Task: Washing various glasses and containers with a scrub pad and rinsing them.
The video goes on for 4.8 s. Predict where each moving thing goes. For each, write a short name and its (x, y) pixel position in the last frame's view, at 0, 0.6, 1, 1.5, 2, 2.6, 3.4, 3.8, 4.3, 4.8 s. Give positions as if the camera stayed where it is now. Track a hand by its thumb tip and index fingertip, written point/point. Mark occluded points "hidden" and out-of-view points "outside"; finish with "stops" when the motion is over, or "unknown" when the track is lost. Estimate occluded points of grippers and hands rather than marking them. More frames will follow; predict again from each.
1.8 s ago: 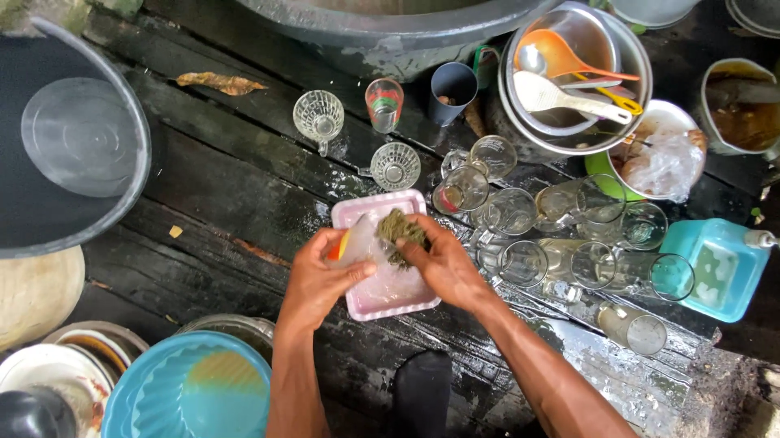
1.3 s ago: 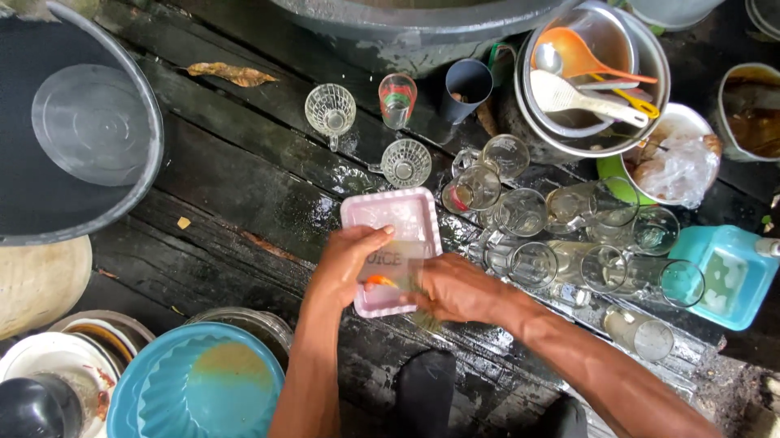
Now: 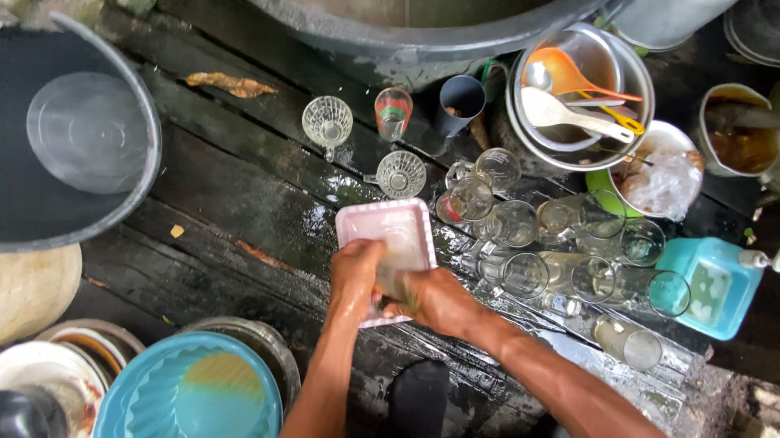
clear juice glass with orange print: (390, 270) (389, 250) (386, 257) (387, 254) (382, 271) (315, 196) (429, 127) (426, 130) stops
green scrub pad: (402, 290) (394, 285) (403, 269) (402, 275) (414, 280) (428, 264) (426, 290) (441, 287) (454, 292) (466, 297)
dark gray plastic cup: (459, 105) (459, 105) (459, 105) (459, 105) (459, 105) (459, 105) (459, 105) (459, 105) (464, 90) (435, 168)
left hand: (373, 234)/(376, 242) (362, 229)/(377, 233) (362, 227)/(368, 229) (363, 229)/(376, 239) (391, 267)/(390, 274) (359, 218)/(330, 186) (444, 143)/(425, 107) (448, 148)/(419, 101) (477, 117)/(444, 80) (457, 191)/(417, 129)
right hand: (397, 300)/(395, 287) (384, 280)/(401, 267) (398, 255)/(394, 264) (403, 255)/(402, 262) (398, 268)/(404, 281) (447, 241)/(463, 260) (432, 273)/(436, 284) (448, 267)/(432, 290) (466, 271)/(447, 285) (482, 274)/(462, 290)

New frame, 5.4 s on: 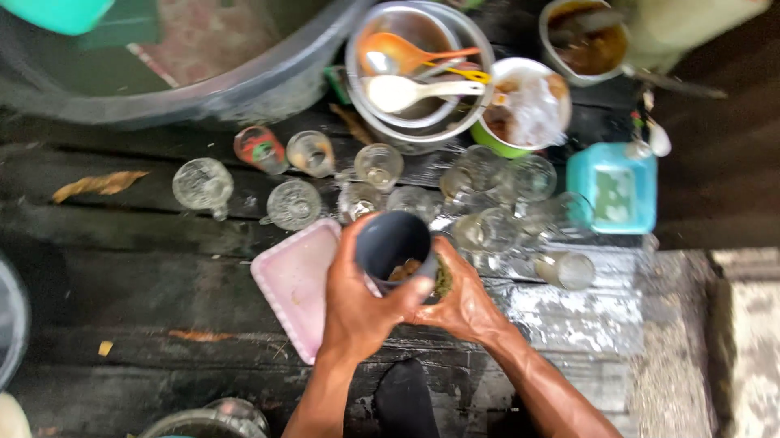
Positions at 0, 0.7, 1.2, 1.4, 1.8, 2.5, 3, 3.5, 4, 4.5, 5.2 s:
green scrub pad: (441, 280) outside outside (590, 277) (456, 240) (387, 273) (397, 246) (408, 217) hidden hidden (382, 235)
dark gray plastic cup: (395, 252) (755, 318) (759, 270) (533, 228) (370, 245) (346, 296) (424, 313) (355, 250) (357, 257) (371, 266) (367, 266)
left hand: (420, 278)/(383, 218) (574, 266)/(555, 222) (603, 283)/(576, 243) (584, 270)/(557, 232) (395, 250)/(359, 231) (328, 269)/(317, 269) (431, 338)/(371, 288) (315, 219)/(312, 222) (324, 239)/(310, 228) (341, 245)/(338, 234) (391, 318)/(361, 262)
right hand: (401, 317)/(418, 245) (771, 363)/outside (730, 316)/outside (545, 290)/(591, 239) (457, 249)/(450, 224) (363, 355)/(354, 315) (453, 351)/(445, 336) (397, 271)/(372, 260) (390, 304)/(375, 289) (391, 310)/(366, 281) (383, 305)/(375, 294)

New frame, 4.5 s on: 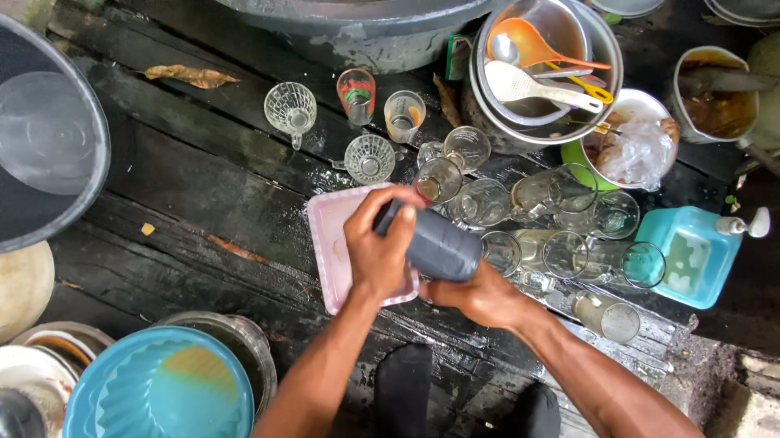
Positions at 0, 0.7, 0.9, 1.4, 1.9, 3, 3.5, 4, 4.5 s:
green scrub pad: hidden (447, 214) (443, 234) (419, 233) (438, 226) (418, 239) (460, 288) (569, 311) outside
dark gray plastic cup: (433, 241) (420, 239) (407, 239) (411, 223) (417, 253) (363, 197) (431, 67) (448, 86) (448, 86)
left hand: (415, 209)/(412, 197) (431, 299)/(414, 233) (424, 268)/(401, 217) (417, 257)/(393, 205) (418, 285)/(422, 250) (388, 195)/(349, 175) (453, 93)/(421, 42) (448, 130)/(442, 82) (429, 191)/(408, 162)
right hand: (432, 291)/(416, 254) (423, 283)/(420, 270) (420, 265)/(424, 234) (401, 241)/(417, 232) (435, 249)/(444, 261) (413, 228)/(404, 220) (451, 287)/(442, 278) (553, 318)/(531, 311) outside

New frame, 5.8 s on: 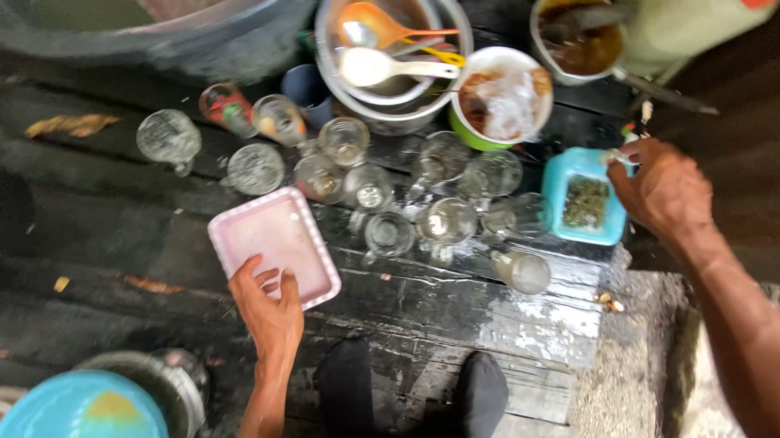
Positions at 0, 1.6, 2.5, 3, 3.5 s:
pink rectangular tray: (274, 252) (274, 252) (284, 233) (278, 230) (220, 226)
yellow plastic water dipper: hidden outside outside (41, 20) outside
left hand: (290, 274)/(261, 255) (192, 231)/(163, 217) (248, 242)/(217, 241) (241, 244)/(231, 248) (170, 225)/(162, 238)
right hand: (611, 164)/(627, 155) outside unknown

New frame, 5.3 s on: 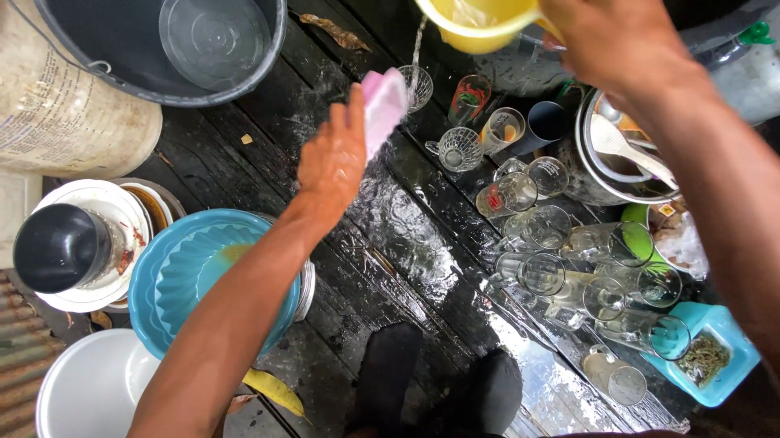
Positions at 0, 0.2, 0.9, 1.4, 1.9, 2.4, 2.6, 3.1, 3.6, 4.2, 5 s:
pink rectangular tray: (380, 112) (350, 119) (361, 145) (353, 140) (378, 127) (353, 173) (360, 198) (380, 204) stops
yellow plastic water dipper: (480, 17) (511, 47) (533, 126) (492, 71) (500, 72) (558, 63) (592, 73) (665, 129) (713, 195) (732, 241) outside
tall clear glass mug: (531, 273) (531, 273) (531, 273) (531, 273) (531, 273) (531, 273) (531, 273) (531, 273) (545, 298) (571, 311) (663, 305)
left hand: (346, 144)/(355, 87) (326, 136)/(315, 71) (357, 155)/(311, 92) (351, 149)/(307, 84) (388, 164)/(338, 125) (344, 189)/(305, 178) (337, 211)/(303, 203) (495, 284)/(490, 236) (520, 313)/(526, 275) (543, 330)/(532, 321) (660, 279)/(638, 266)
right hand: outside/(545, 10) (572, 63)/(580, 103) (579, 168)/(615, 188) (543, 119)/(579, 127) (547, 122)/(575, 133) (607, 108)/(629, 126) (648, 117)/(641, 142) (704, 175)/(663, 205) (681, 245)/(644, 239) (676, 286)/(652, 273) outside

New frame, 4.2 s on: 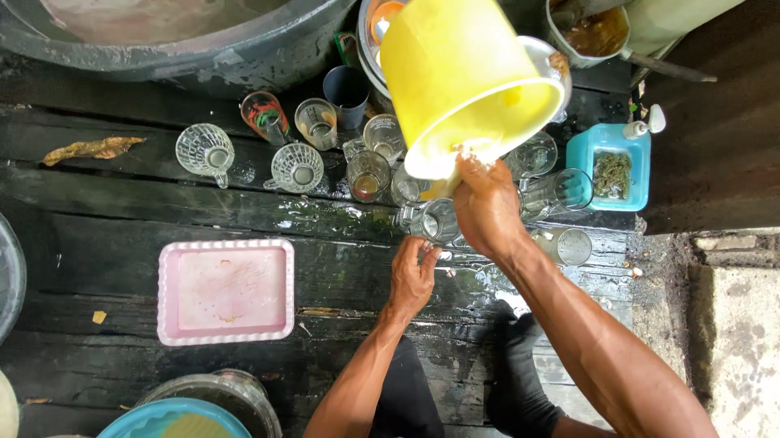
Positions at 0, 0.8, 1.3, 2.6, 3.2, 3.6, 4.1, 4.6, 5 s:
yellow plastic water dipper: (469, 85) outside outside hidden outside outside outside outside outside
tall clear glass mug: (436, 221) (457, 187) (464, 109) (427, 117) (492, 101) (548, 111) (588, 126) (546, 162) (560, 125)
left hand: (437, 248)/(427, 247) (447, 161)/(437, 155) (461, 74)/(450, 89) (454, 106)/(453, 102) (479, 95)/(467, 124) (537, 79)/(502, 97) (567, 80)/(538, 113) (500, 119)/(499, 142) (539, 121)/(521, 118)
right hand: (466, 153)/(445, 156) (517, 16)/(476, 21) outside unknown

